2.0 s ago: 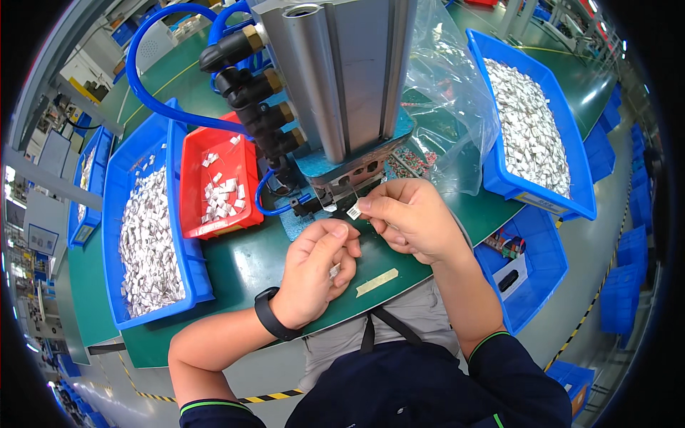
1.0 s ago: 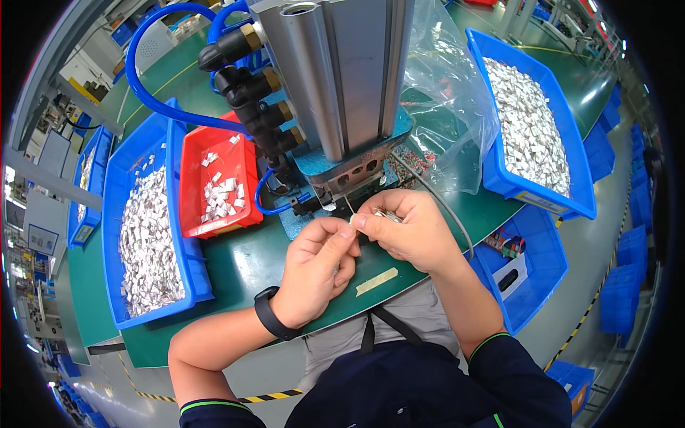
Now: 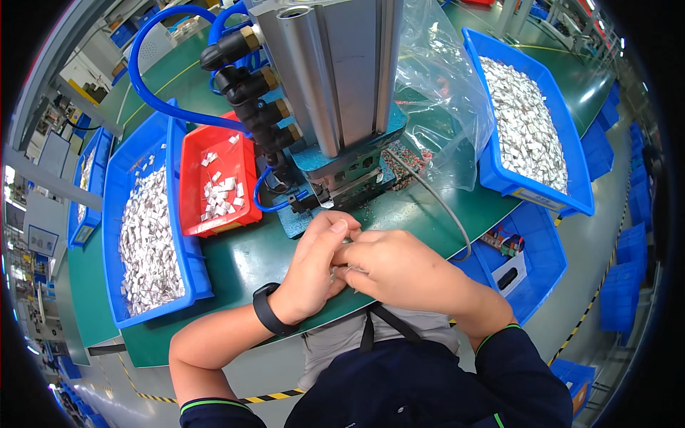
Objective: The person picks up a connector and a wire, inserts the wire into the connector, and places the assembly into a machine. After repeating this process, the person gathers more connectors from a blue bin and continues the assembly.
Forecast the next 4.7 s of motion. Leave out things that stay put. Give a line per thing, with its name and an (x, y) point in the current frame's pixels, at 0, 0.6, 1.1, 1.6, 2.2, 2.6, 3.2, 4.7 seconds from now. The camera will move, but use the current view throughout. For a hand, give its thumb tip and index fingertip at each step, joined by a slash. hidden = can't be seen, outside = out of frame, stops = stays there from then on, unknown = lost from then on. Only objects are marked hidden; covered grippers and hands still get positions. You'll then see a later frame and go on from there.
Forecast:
small white wired connector: hidden (357, 225) (350, 249) (352, 206) (350, 213) (349, 218) (372, 229) hidden
small white wired connector: hidden hidden hidden hidden hidden hidden (328, 275) (359, 231)
small bunch of white connectors: (396, 233) (394, 224) (392, 243) (391, 234) (389, 222) (388, 215) (387, 237) (391, 243)
left hand: (333, 221)/(351, 228) (347, 232)/(351, 224) (339, 225)/(356, 227) (334, 223)/(352, 221) (335, 224)/(351, 222) (340, 225)/(344, 226) (334, 223)/(344, 224) (344, 235)/(351, 228)
right hand: (349, 272)/(343, 263) (366, 224)/(364, 224) (363, 245)/(357, 248) (365, 200)/(363, 212) unknown

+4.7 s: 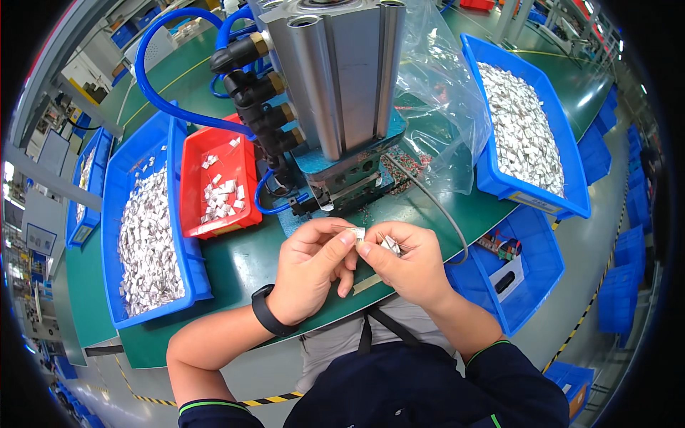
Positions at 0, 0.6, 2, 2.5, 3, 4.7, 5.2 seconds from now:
small white wired connector: (358, 233) (359, 238) (349, 208) (354, 236) (357, 240) hidden hidden
small bunch of white connectors: (390, 245) (393, 240) (389, 206) (391, 234) (390, 237) (528, 138) (536, 144)
right hand: (365, 247)/(362, 248) (367, 241)/(361, 248) (360, 203)/(362, 209) (364, 235)/(361, 237) (365, 241)/(360, 241) (536, 141)/(516, 119) (536, 146)/(515, 119)

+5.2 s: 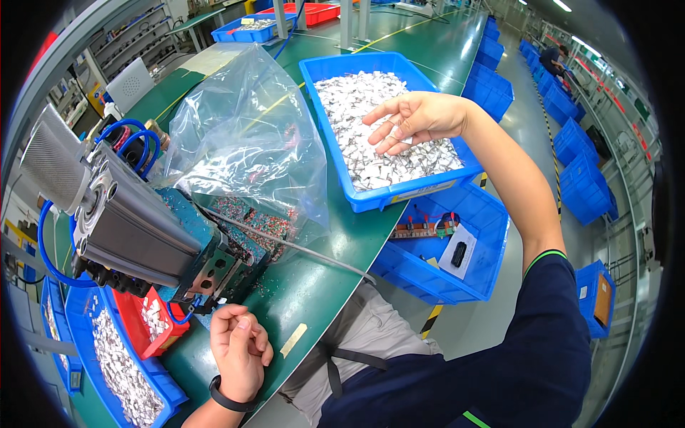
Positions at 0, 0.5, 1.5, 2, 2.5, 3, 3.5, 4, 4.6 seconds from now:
right hand: (398, 138)/(368, 123) (403, 142)/(367, 122) (282, 320)/(276, 316) (282, 319)/(276, 315) (279, 320)/(273, 316) (266, 339)/(258, 333) (125, 416)/(120, 394) (121, 410)/(112, 383) (127, 408)/(118, 380)

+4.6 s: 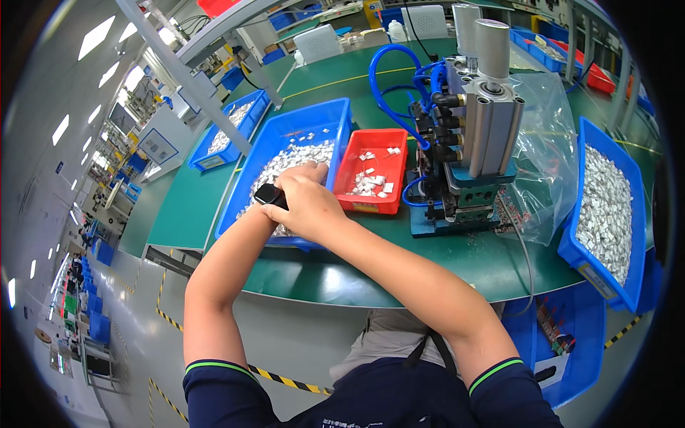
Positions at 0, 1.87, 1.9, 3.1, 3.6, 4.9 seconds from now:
handful of white connectors: hidden (278, 155) (279, 155) (278, 165) (438, 258) (434, 257)
left hand: (322, 188)/(328, 172) (276, 134)/(280, 144) (277, 132)/(282, 143) (271, 134)/(281, 147) (449, 247)/(447, 254) (450, 246)/(452, 251)
right hand: (268, 209)/(285, 189) (467, 258)/(470, 258) (467, 258)/(470, 258) (455, 259)/(457, 257) (450, 268)/(450, 257) (466, 249)/(464, 246)

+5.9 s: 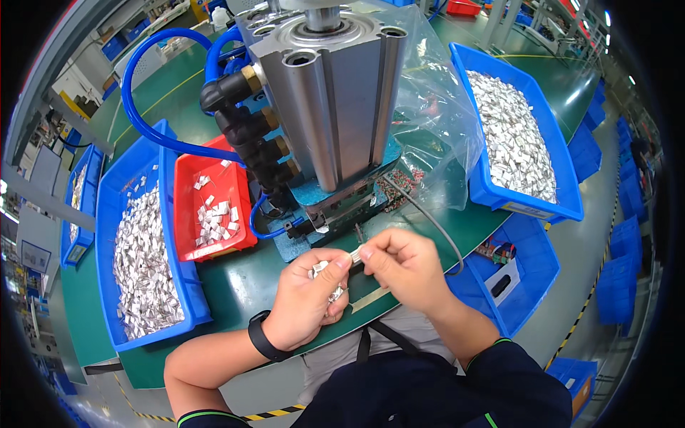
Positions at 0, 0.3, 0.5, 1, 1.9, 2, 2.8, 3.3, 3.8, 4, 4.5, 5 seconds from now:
small white wired connector: (356, 256) (355, 235) (352, 231) (350, 229) hidden hidden hidden hidden hidden hidden hidden hidden
small white wired connector: hidden hidden hidden hidden hidden hidden (360, 259) (363, 254) (349, 250) (351, 250) (356, 227) (356, 226)
left hand: (341, 261)/(347, 261) (341, 258)/(346, 258) (341, 258)/(346, 258) (341, 258)/(346, 258) (333, 252)/(342, 253) (331, 250)/(342, 249) (341, 258)/(350, 258) (351, 266)/(360, 254) (344, 255)/(349, 257) (347, 257)/(353, 261) stops
right hand: (363, 254)/(364, 256) (362, 225)/(370, 238) (358, 221)/(369, 234) (357, 220)/(367, 232) (359, 259)/(355, 254) (351, 262)/(347, 256) (362, 231)/(361, 235) (365, 227)/(366, 231) (360, 246)/(359, 245) (361, 247)/(357, 247) (364, 218)/(374, 229) (365, 216)/(376, 227)

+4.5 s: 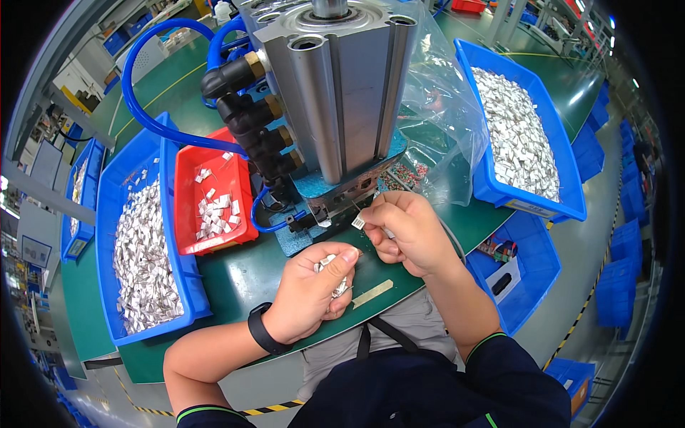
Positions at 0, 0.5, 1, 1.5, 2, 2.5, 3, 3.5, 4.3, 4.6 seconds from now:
small white wired connector: (359, 221) (359, 221) (361, 239) (384, 265) hidden hidden hidden hidden hidden hidden
small white wired connector: hidden hidden hidden hidden (345, 259) (352, 247) (363, 222) (360, 217) (394, 251) (372, 244)
left hand: (347, 252)/(357, 255) (348, 252)/(358, 255) (346, 251)/(353, 253) (335, 243)/(348, 245) (338, 243)/(351, 235) (337, 247)/(344, 246) (341, 249)/(350, 250) (342, 248)/(353, 250) (348, 252)/(359, 250) (353, 261)/(361, 260)
right hand: (367, 212)/(377, 224) (368, 211)/(379, 221) (368, 229)/(366, 231) (369, 247)/(363, 246) (357, 241)/(353, 244) (358, 246)/(360, 245) (368, 215)/(379, 231) (366, 214)/(379, 228) (379, 224)/(384, 224) (343, 265)/(347, 250)

